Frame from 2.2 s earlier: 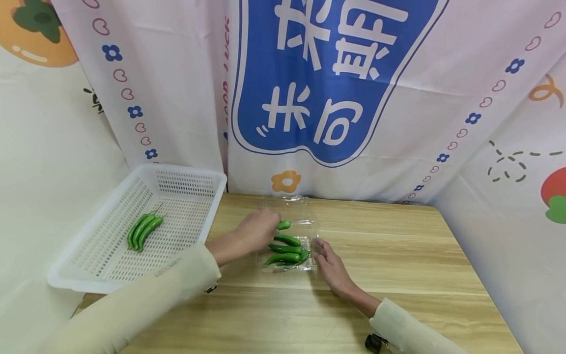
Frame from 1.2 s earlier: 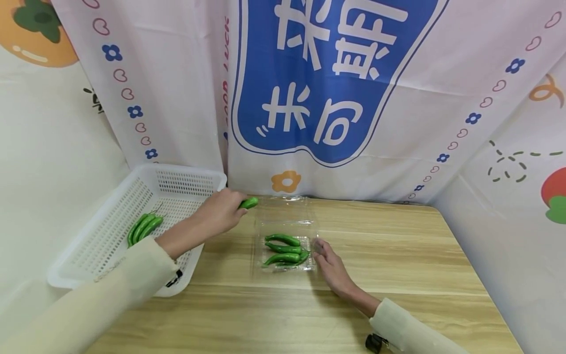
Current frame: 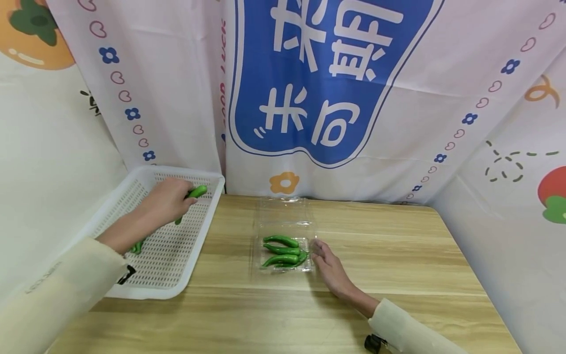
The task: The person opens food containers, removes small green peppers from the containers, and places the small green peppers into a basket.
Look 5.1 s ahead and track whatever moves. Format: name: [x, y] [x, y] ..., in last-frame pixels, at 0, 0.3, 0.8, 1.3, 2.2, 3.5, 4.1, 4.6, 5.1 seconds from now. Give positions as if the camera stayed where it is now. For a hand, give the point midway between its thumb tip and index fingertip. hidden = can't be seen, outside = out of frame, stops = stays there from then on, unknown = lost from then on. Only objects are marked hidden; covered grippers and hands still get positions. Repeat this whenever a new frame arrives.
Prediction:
small green pepper: [194, 194] [181, 193] [171, 189] [166, 201] [164, 210] [159, 228] [156, 230] stops
left hand: [189, 202] [177, 200] [165, 198] [157, 207] [156, 216] [151, 225] [149, 224] [149, 218] [152, 213]

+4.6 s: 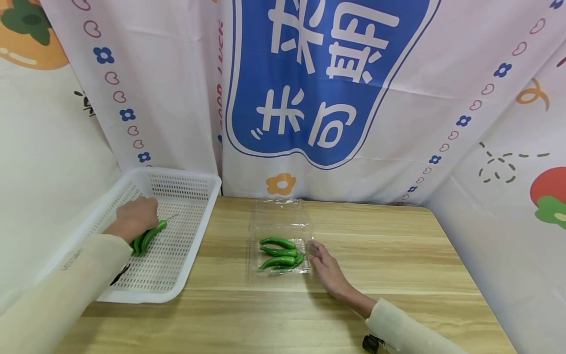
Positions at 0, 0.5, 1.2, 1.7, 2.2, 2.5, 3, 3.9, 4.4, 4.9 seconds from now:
left hand: [144, 220] [147, 215] [152, 194] [185, 179] [214, 181] [233, 187] [258, 209] [268, 242] [273, 251] [273, 256]

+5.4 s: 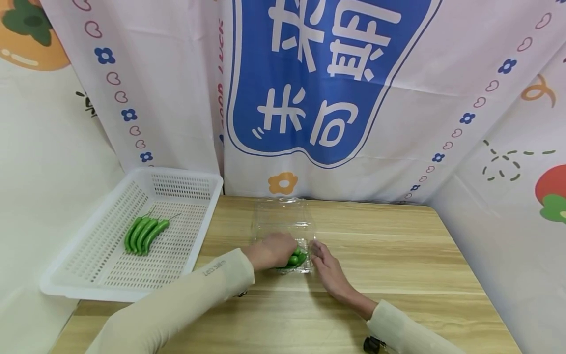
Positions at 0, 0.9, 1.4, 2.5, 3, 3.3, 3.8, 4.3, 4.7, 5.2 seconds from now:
small green pepper: [288, 260] [289, 252] [290, 244] [277, 233] [267, 228] [258, 221] [233, 216] [211, 210] [192, 203] [173, 195]
left hand: [278, 258] [277, 252] [276, 250] [262, 240] [254, 234] [245, 229] [224, 225] [205, 219] [187, 211] [168, 203]

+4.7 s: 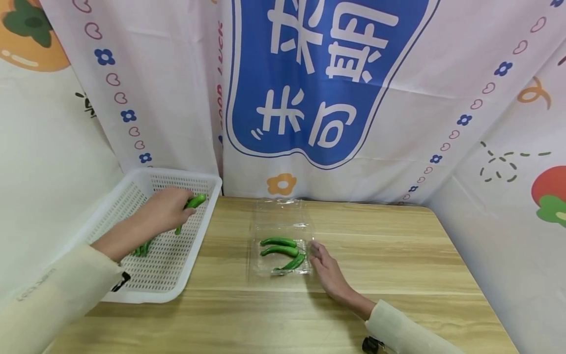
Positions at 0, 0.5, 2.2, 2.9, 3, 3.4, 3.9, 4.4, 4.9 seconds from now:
small green pepper: [191, 204] [172, 196] [171, 216] [168, 228] [168, 228] [167, 230] [164, 230] [157, 234] [157, 234]
left hand: [186, 212] [167, 204] [162, 220] [160, 228] [159, 230] [157, 231] [155, 231] [156, 224] [159, 213]

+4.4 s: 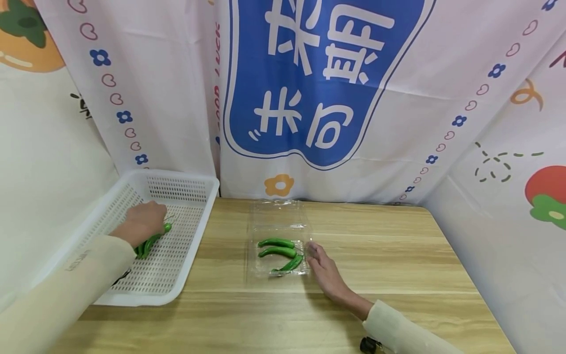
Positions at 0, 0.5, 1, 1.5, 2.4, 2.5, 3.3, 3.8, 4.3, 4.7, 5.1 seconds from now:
small green pepper: [278, 251] [278, 251] [278, 251] [278, 251] [278, 251] [278, 251] [278, 251] [278, 251] [278, 251] [290, 255] [291, 255]
left hand: [153, 226] [155, 214] [165, 199] [196, 192] [265, 218] [268, 221] [275, 241] [274, 247] [274, 252] stops

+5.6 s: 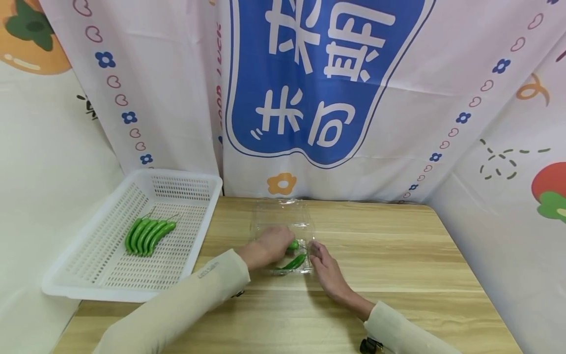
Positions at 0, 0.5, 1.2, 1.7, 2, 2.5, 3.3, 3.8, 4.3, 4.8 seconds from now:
small green pepper: [290, 246] [287, 239] [276, 228] [257, 219] [245, 211] [225, 201] [196, 195] [187, 195] [184, 199] [182, 209]
left hand: [279, 248] [276, 242] [266, 230] [247, 223] [234, 216] [216, 207] [189, 202] [181, 200] [177, 206] [175, 213]

